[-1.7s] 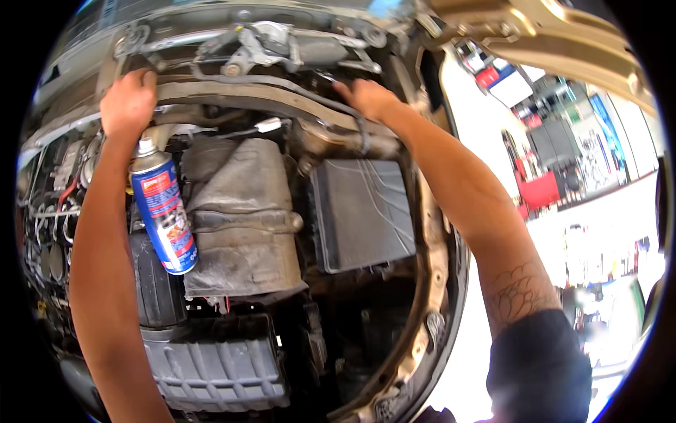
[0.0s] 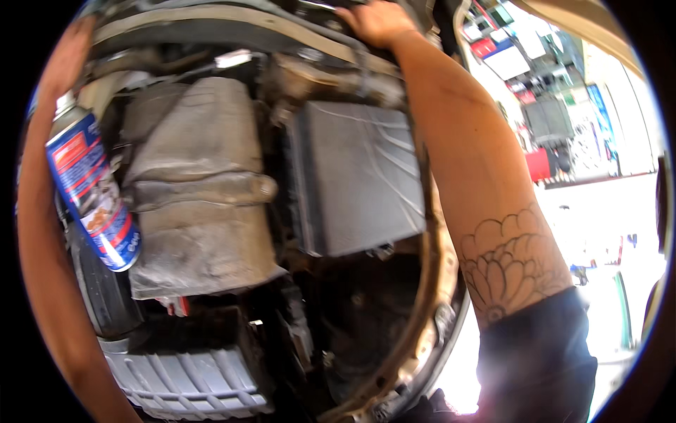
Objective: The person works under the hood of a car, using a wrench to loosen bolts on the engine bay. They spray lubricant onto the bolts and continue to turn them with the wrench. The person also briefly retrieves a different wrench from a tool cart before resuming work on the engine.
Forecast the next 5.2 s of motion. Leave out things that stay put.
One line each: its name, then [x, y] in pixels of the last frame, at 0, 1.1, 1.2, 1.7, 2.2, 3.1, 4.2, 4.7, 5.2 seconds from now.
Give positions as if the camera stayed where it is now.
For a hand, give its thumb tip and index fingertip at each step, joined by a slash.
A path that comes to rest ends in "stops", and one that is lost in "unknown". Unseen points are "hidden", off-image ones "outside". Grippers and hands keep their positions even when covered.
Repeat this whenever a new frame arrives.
chrome ratchet wrench with black handle: [334, 8] [340, 9] [330, 15] [336, 7] [332, 15] [338, 8] [329, 10] [324, 9] [320, 15]
right hand: [329, 17]/[354, 23] [337, 19]/[357, 22] [331, 19]/[354, 31] [337, 15]/[362, 18] [325, 22]/[352, 32] [336, 17]/[360, 21] [332, 18]/[359, 27] [326, 15]/[351, 27] [323, 17]/[343, 33]

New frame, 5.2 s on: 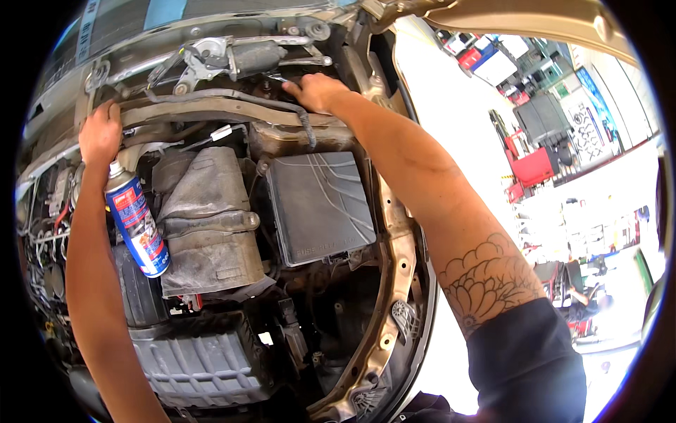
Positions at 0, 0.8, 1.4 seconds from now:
right hand: [286, 84]/[308, 92] [296, 81]/[319, 82] [294, 79]/[317, 82]

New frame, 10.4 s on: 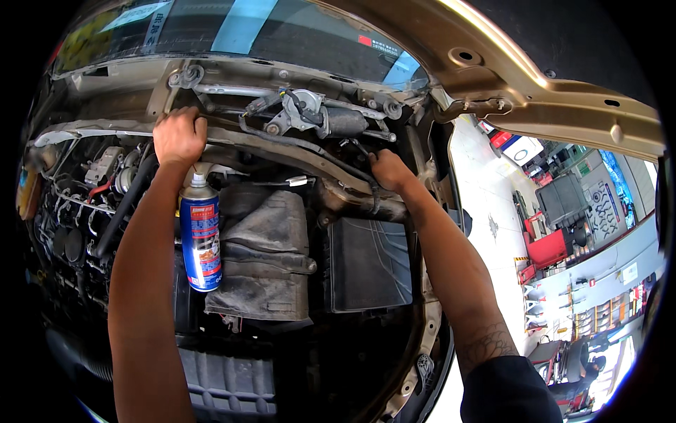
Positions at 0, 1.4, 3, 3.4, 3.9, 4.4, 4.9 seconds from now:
left hand: [199, 115]/[193, 121] [207, 115]/[199, 115] [199, 132]/[193, 131] [198, 124]/[193, 121] [202, 125]/[197, 124] [199, 125]/[195, 123] [198, 122]/[191, 121]

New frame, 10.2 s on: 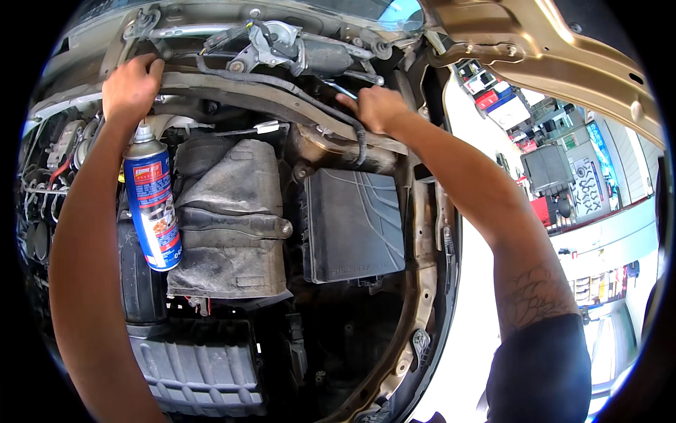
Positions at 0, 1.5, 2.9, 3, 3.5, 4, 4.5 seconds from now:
chrome ratchet wrench with black handle: [350, 95] [361, 75] [348, 83] [343, 86] [338, 98] [350, 106] [344, 106]
right hand: [343, 98]/[369, 110] [351, 88]/[365, 81] [348, 92]/[368, 93] [346, 92]/[367, 98] [338, 101]/[354, 110] [353, 125]/[361, 119] [358, 127]/[357, 120]

